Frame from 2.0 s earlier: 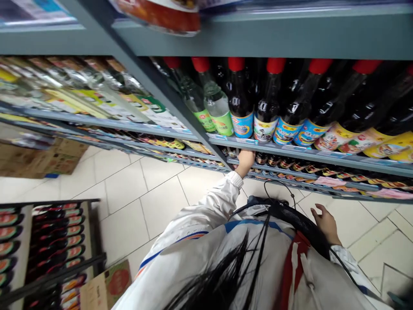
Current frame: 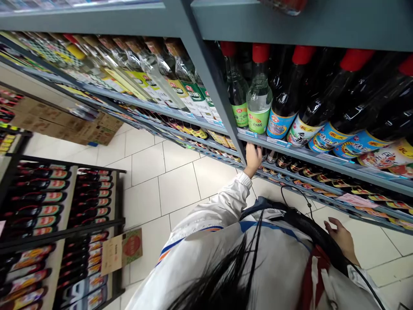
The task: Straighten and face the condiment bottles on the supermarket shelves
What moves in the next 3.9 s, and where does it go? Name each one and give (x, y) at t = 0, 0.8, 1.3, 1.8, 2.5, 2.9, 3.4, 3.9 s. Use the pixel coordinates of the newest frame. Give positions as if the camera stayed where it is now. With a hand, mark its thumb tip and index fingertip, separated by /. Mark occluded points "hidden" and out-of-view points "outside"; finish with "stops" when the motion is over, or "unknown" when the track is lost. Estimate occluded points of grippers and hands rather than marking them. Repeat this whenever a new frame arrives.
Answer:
left hand: (260, 146)/(258, 141) (265, 150)/(261, 144) (265, 152)/(260, 147) (276, 169)/(272, 159) (311, 238)/(307, 233) unknown
right hand: (325, 222)/(327, 220) (324, 222)/(325, 220) (326, 229)/(328, 229) (380, 272)/(380, 269) outside outside (363, 222)/(378, 221) (359, 214)/(376, 216)

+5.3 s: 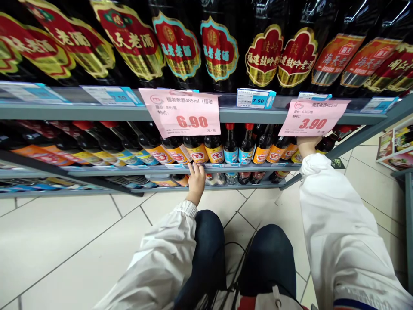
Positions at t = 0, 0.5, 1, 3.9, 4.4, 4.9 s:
left hand: (200, 171)/(200, 165) (200, 171)/(199, 164) (205, 168)/(202, 163) (252, 135)/(246, 126) (238, 126)/(229, 124) (237, 129)/(233, 122)

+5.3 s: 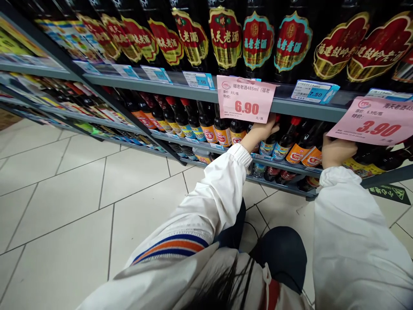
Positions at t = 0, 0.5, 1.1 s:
left hand: (277, 125)/(276, 117) (259, 124)/(257, 118) (258, 123)/(259, 114)

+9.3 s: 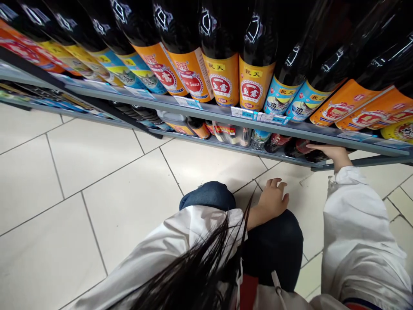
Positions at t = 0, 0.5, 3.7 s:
left hand: (287, 194)/(286, 184) (286, 194)/(286, 184) (192, 127)/(197, 120)

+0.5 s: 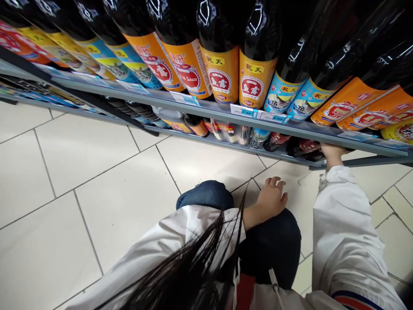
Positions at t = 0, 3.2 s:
left hand: (286, 194)/(285, 184) (189, 124)/(195, 117)

